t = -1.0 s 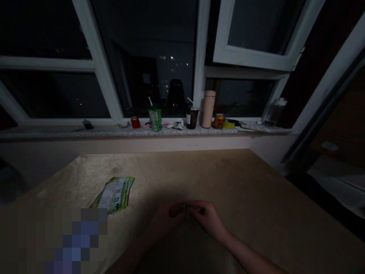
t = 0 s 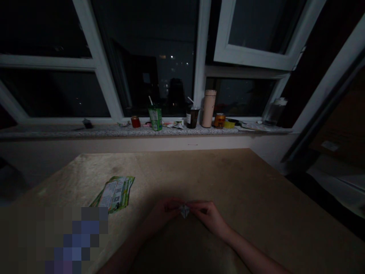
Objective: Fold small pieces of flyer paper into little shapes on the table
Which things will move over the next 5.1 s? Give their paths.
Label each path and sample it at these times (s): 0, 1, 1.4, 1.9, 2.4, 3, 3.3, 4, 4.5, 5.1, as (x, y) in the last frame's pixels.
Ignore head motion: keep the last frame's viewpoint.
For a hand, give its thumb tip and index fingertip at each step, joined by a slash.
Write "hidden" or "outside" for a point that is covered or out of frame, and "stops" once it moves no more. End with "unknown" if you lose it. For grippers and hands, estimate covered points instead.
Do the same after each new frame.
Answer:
left hand: (183, 212)/(187, 207) (185, 214)/(184, 211) (185, 215)/(175, 209) (189, 217)/(188, 215) (189, 218)/(187, 217) (189, 215)/(188, 224) (189, 216)/(190, 222) (188, 212)/(187, 219) (185, 208)/(186, 218) (185, 208)/(188, 210)
right hand: (189, 209)/(183, 207) (191, 213)/(182, 209) (187, 211)/(184, 202) (186, 207)/(187, 213) (187, 205)/(187, 211) (188, 203)/(188, 207) (185, 207)/(190, 217) (187, 206)/(187, 217) (187, 209)/(188, 222) (185, 213)/(183, 220)

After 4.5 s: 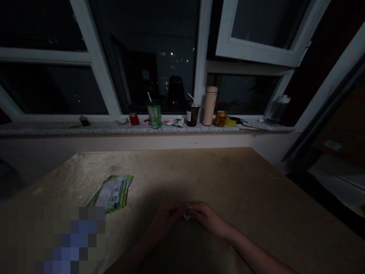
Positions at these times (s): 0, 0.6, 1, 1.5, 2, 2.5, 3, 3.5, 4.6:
left hand: (185, 208)/(186, 218) (185, 208)/(188, 210) (185, 208)/(187, 209) (183, 206)/(185, 209) (184, 209)/(185, 215) (187, 211)/(188, 211) (185, 212)/(189, 209) (186, 216)/(192, 213) (184, 208)/(186, 208)
right hand: (187, 210)/(188, 222) (185, 214)/(183, 221) (184, 217)/(188, 226) (184, 221)/(189, 227) (186, 212)/(186, 220) (191, 203)/(192, 213) (187, 210)/(185, 203) (185, 211)/(185, 212) (187, 206)/(193, 207)

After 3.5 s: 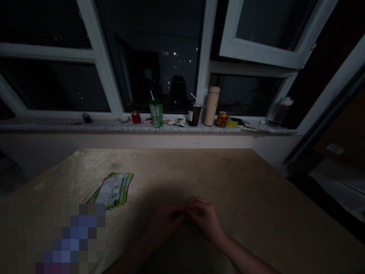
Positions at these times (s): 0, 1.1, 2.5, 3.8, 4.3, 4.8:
left hand: (186, 215)/(191, 212) (184, 208)/(185, 207) (176, 204)/(181, 204) (186, 211)/(185, 208) (186, 212)/(183, 211) (185, 214)/(182, 212)
right hand: (185, 210)/(184, 212) (187, 205)/(192, 206) (193, 212)/(182, 210) (187, 209)/(189, 212) (188, 211)/(191, 196) (187, 213)/(194, 221)

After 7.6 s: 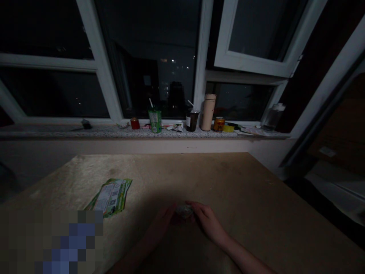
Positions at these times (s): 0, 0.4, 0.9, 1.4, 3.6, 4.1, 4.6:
small folded paper shape: (184, 209) (185, 209) (184, 207) (185, 207) hidden (170, 175) (168, 176)
left hand: (177, 204)/(183, 215) (179, 206)/(185, 211) (175, 199)/(184, 205) (177, 202)/(181, 204) unknown
right hand: (193, 203)/(183, 205) (193, 204)/(188, 219) (193, 201)/(192, 206) (193, 200)/(192, 207) unknown

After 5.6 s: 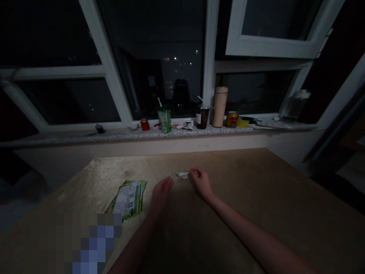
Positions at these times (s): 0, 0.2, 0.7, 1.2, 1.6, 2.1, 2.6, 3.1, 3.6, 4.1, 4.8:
green and white flyer sheet: (129, 199) (129, 199) (129, 199) (128, 203) (127, 203) (130, 199) (163, 210) (190, 222) (202, 220) (204, 219) (203, 218)
left hand: (172, 180)/(172, 178) (165, 186)/(165, 183) (137, 214)/(132, 196) (129, 221)/(130, 204) (126, 218)/(130, 207) (134, 213)/(136, 202) (167, 233)/(168, 208) (186, 251)/(188, 218) (198, 250)/(200, 220) (198, 246)/(200, 218) (198, 247)/(199, 218)
right hand: (191, 172)/(189, 172) (180, 177)/(178, 175) (151, 209)/(144, 199) (140, 221)/(135, 203) (139, 220)/(135, 205) (150, 205)/(140, 202) (181, 216)/(169, 214) (207, 233)/(194, 229) (221, 242)/(207, 230) (219, 243)/(207, 231) (213, 234)/(211, 236)

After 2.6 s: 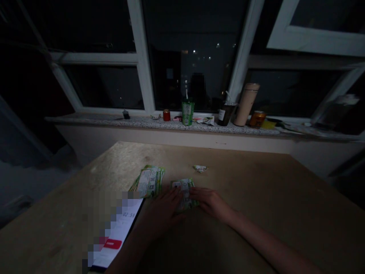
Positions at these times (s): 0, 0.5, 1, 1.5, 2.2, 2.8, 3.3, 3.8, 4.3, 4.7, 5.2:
green and white flyer sheet: (184, 194) (209, 209) (221, 210) (224, 209) (224, 208) (220, 203) (220, 201) stops
left hand: (185, 215)/(185, 193) (202, 234)/(205, 206) (214, 236)/(216, 210) (214, 233)/(216, 209) (214, 233)/(215, 208) (209, 218)/(212, 192) (216, 237)/(218, 210) (216, 236)/(217, 209) (215, 233)/(217, 207) stops
right hand: (198, 203)/(187, 199) (224, 223)/(211, 217) (236, 233)/(223, 220) (236, 234)/(224, 220) (231, 224)/(228, 226) (222, 199)/(223, 207) (222, 195)/(224, 206) (227, 204)/(222, 189) (223, 224)/(216, 207) stops

